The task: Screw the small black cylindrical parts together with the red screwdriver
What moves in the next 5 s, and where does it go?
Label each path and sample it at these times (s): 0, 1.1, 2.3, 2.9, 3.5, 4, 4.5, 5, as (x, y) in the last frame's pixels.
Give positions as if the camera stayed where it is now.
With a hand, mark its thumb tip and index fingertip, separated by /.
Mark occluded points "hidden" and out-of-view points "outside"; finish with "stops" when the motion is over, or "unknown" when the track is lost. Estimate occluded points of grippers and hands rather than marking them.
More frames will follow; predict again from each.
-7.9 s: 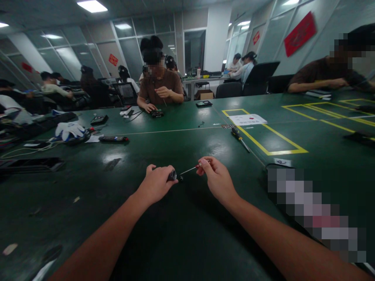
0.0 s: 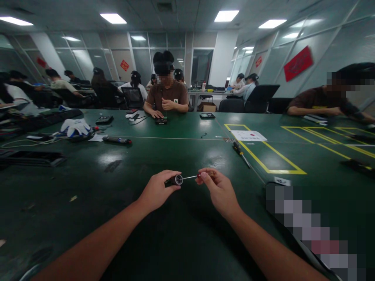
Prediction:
right hand: (201, 171)/(199, 173) (203, 169)/(199, 174) (202, 171)/(198, 171) (200, 173)/(195, 174) (207, 167)/(205, 173) (205, 168)/(201, 171) (203, 171)/(199, 174) (203, 171)/(199, 174)

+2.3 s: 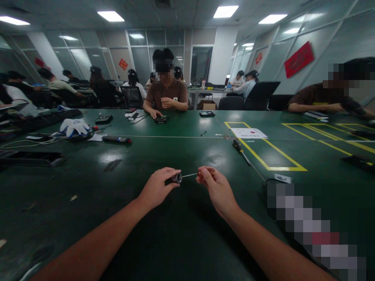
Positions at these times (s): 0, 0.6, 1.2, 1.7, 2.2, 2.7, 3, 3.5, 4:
red screwdriver: (198, 173) (196, 175) (202, 175) (199, 173) (199, 176) (198, 176) (195, 177) (200, 174) (210, 167)
black cylindrical part: (175, 179) (175, 178) (176, 180) (176, 180) (176, 182) (176, 181) (176, 182) (175, 180) (183, 188)
small black round cap: hidden hidden hidden hidden hidden hidden (180, 182) (194, 187) (194, 187)
left hand: (177, 183)/(182, 171) (176, 183)/(181, 171) (177, 185)/(183, 173) (177, 185)/(183, 173) (177, 185)/(183, 174) (177, 185)/(183, 174) (177, 186)/(183, 174) (176, 185)/(182, 173) (180, 191)/(190, 180)
right hand: (202, 169)/(198, 170) (200, 171)/(195, 172) (208, 165)/(205, 172) (205, 166)/(201, 169) (203, 169)/(199, 172) (203, 170)/(199, 172) (199, 173)/(195, 173) (204, 169)/(200, 170) (218, 163)/(212, 164)

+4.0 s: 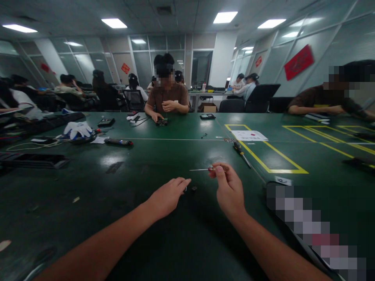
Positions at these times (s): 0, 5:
red screwdriver: (210, 169) (202, 175)
right hand: (218, 165)/(212, 166) (207, 168)/(203, 171)

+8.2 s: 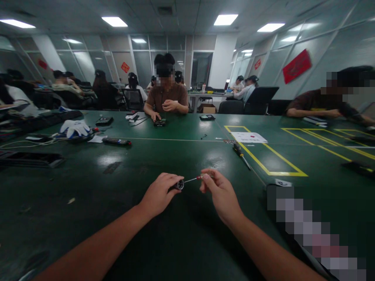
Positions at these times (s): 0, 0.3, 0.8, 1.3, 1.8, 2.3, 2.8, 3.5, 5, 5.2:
right hand: (202, 174)/(201, 172) (205, 172)/(200, 177) (209, 168)/(203, 176) (206, 170)/(202, 174) (203, 173)/(200, 175) (201, 175)/(197, 176) (203, 172)/(199, 174) (203, 173)/(198, 175) (201, 179)/(196, 179) (202, 179)/(196, 179)

